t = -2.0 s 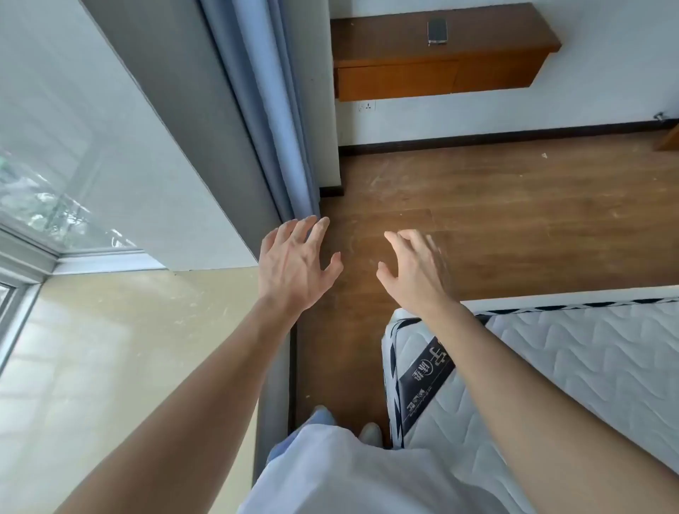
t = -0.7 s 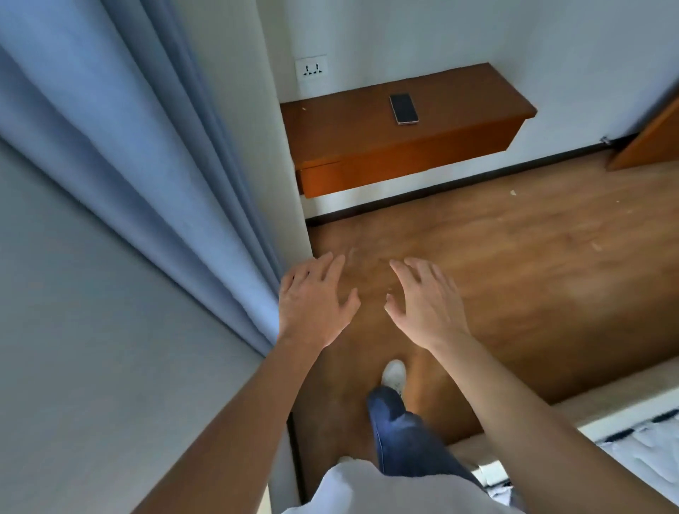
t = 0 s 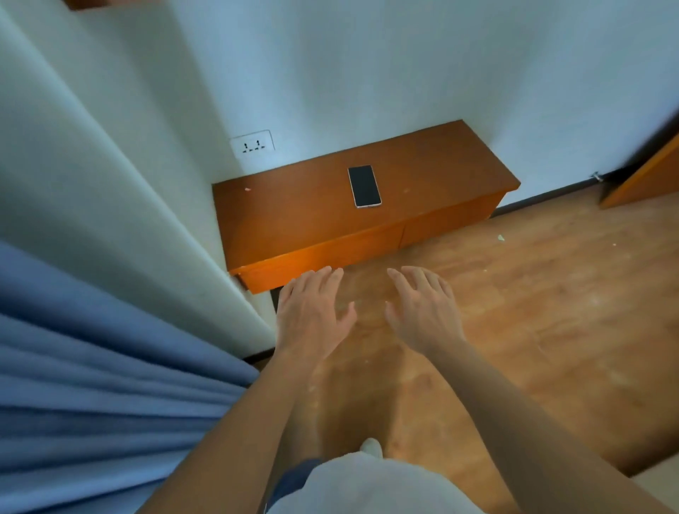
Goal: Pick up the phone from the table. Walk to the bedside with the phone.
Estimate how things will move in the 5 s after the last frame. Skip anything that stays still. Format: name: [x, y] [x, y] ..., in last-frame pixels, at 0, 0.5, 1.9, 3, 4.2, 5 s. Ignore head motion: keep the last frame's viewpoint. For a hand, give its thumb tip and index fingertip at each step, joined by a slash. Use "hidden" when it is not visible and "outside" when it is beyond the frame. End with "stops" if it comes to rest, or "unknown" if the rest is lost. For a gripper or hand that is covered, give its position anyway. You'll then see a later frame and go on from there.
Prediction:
black smartphone: [364, 187] [364, 187] [365, 183] [371, 183] [387, 155] [559, 187]
left hand: [353, 301]/[336, 273] [355, 228]/[340, 206] [365, 175]/[343, 173] [372, 174]/[363, 171] [389, 139]/[380, 140] [573, 174]/[572, 169]
right hand: [389, 306]/[396, 276] [384, 241]/[389, 220] [392, 180]/[391, 171] [390, 182]/[385, 173] [395, 153]/[391, 164] [565, 192]/[558, 200]

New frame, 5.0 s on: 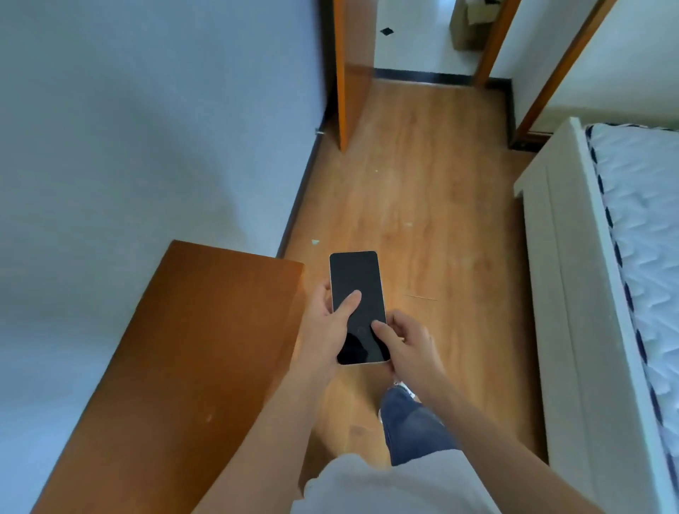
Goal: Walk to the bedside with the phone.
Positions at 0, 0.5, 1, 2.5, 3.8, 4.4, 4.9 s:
black smartphone: [359, 307] [469, 186] [499, 118] outside outside outside outside
left hand: [360, 295]/[351, 283] [472, 175]/[463, 170] [503, 108]/[494, 108] outside outside outside outside
right hand: [375, 323]/[381, 343] [483, 199]/[482, 215] [511, 126]/[505, 143] outside outside outside outside

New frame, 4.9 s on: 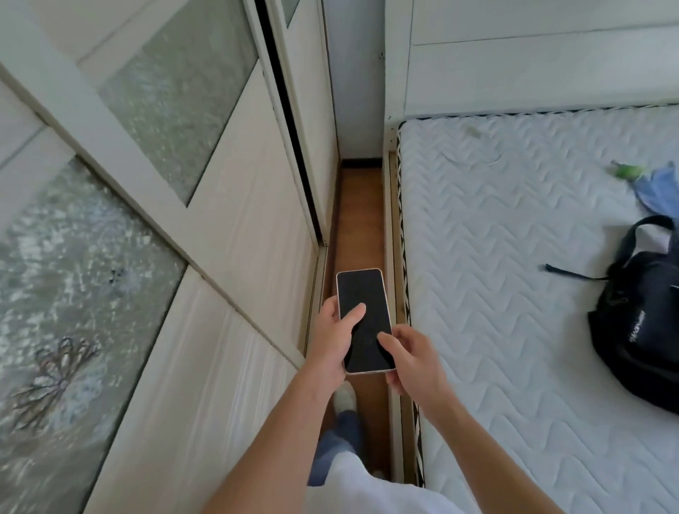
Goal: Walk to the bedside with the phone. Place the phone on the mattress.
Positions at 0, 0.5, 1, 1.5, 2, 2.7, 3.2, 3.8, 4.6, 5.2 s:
black smartphone: [366, 321] [369, 187] [359, 129] [371, 73] [382, 44] [419, 23] [452, 45] [463, 120] [468, 149] [469, 148]
left hand: [365, 306]/[358, 300] [369, 178]/[365, 178] [359, 121]/[355, 123] [371, 66]/[367, 68] [382, 39]/[379, 41] [421, 21]/[421, 25] [456, 45]/[457, 49] [467, 120]/[467, 123] [472, 148]/[468, 145] [457, 138]/[464, 133]
right hand: [379, 334]/[376, 341] [379, 197]/[375, 206] [368, 137]/[364, 144] [378, 79]/[377, 86] [389, 49]/[387, 57] [421, 26]/[418, 31] [450, 47]/[446, 50] [459, 119]/[457, 122] [459, 159]/[474, 159] [474, 138]/[481, 140]

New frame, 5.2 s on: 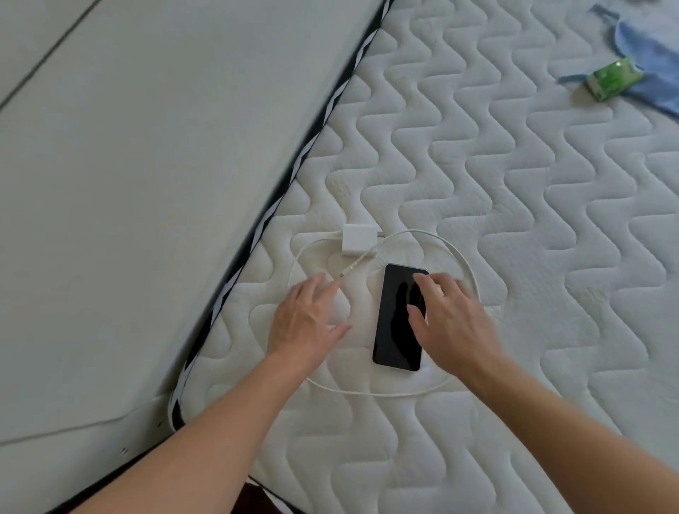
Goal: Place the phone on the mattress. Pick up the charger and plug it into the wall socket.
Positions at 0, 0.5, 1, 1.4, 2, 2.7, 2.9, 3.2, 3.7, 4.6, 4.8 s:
white charger plug: [360, 238] [334, 238] [312, 221] [294, 214] outside outside outside outside outside outside outside
white charging cable: [382, 394] [382, 394] [366, 406] [369, 399] [327, 479] hidden hidden hidden hidden hidden hidden
left hand: [349, 321]/[334, 281] [320, 353]/[296, 296] [327, 372]/[300, 305] [287, 365]/[262, 328] outside outside outside outside outside outside outside
right hand: [413, 309]/[418, 285] [319, 242]/[344, 233] [284, 221]/[328, 216] [276, 228]/[295, 203] outside outside outside outside outside outside outside

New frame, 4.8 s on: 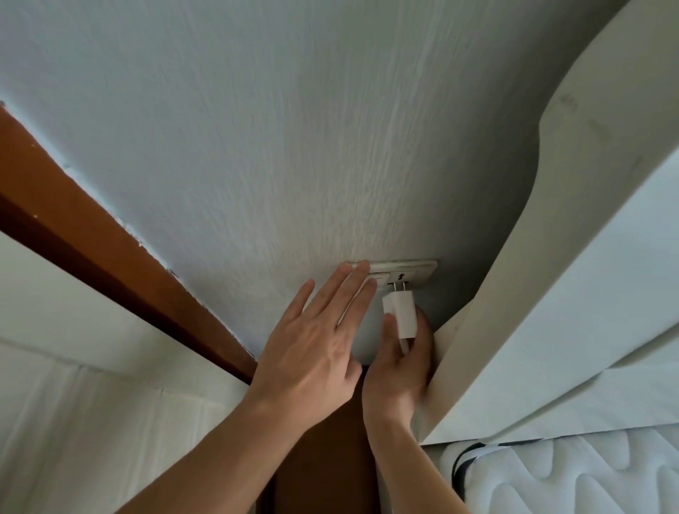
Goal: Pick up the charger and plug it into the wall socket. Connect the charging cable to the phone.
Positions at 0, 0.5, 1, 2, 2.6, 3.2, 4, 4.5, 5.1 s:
white charging cable: hidden [437, 478] [451, 506] hidden hidden hidden hidden outside outside
left hand: [349, 355]/[367, 282] [348, 351]/[367, 283] [350, 349]/[367, 279] [336, 376]/[360, 305] unknown
right hand: [394, 318]/[410, 304] [399, 325]/[412, 310] [399, 323]/[410, 308] [368, 345]/[421, 308] unknown

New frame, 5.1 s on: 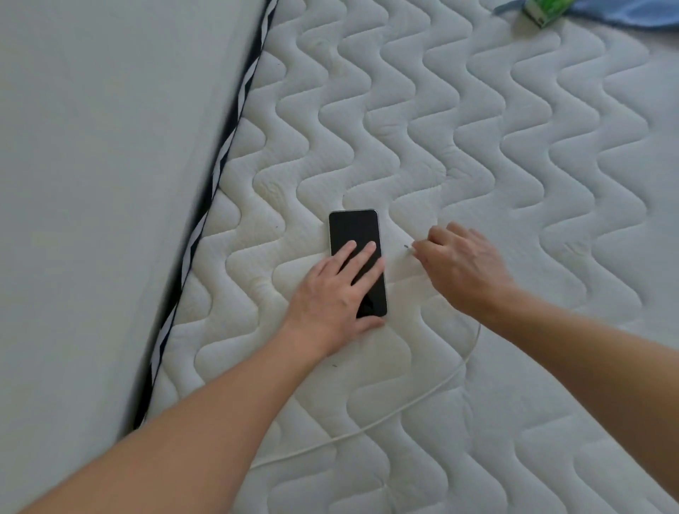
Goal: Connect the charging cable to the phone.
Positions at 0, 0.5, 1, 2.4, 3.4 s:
white charging cable: [398, 411] [369, 429] [340, 464] [333, 465] [368, 473]
left hand: [382, 320]/[379, 259] [379, 278]/[382, 229] [380, 276]/[383, 225] [382, 273]/[384, 222] [385, 271]/[382, 221]
right hand: [422, 250]/[419, 252] [420, 316]/[419, 317] [382, 326]/[385, 330] [369, 326]/[376, 342] [372, 322]/[384, 339]

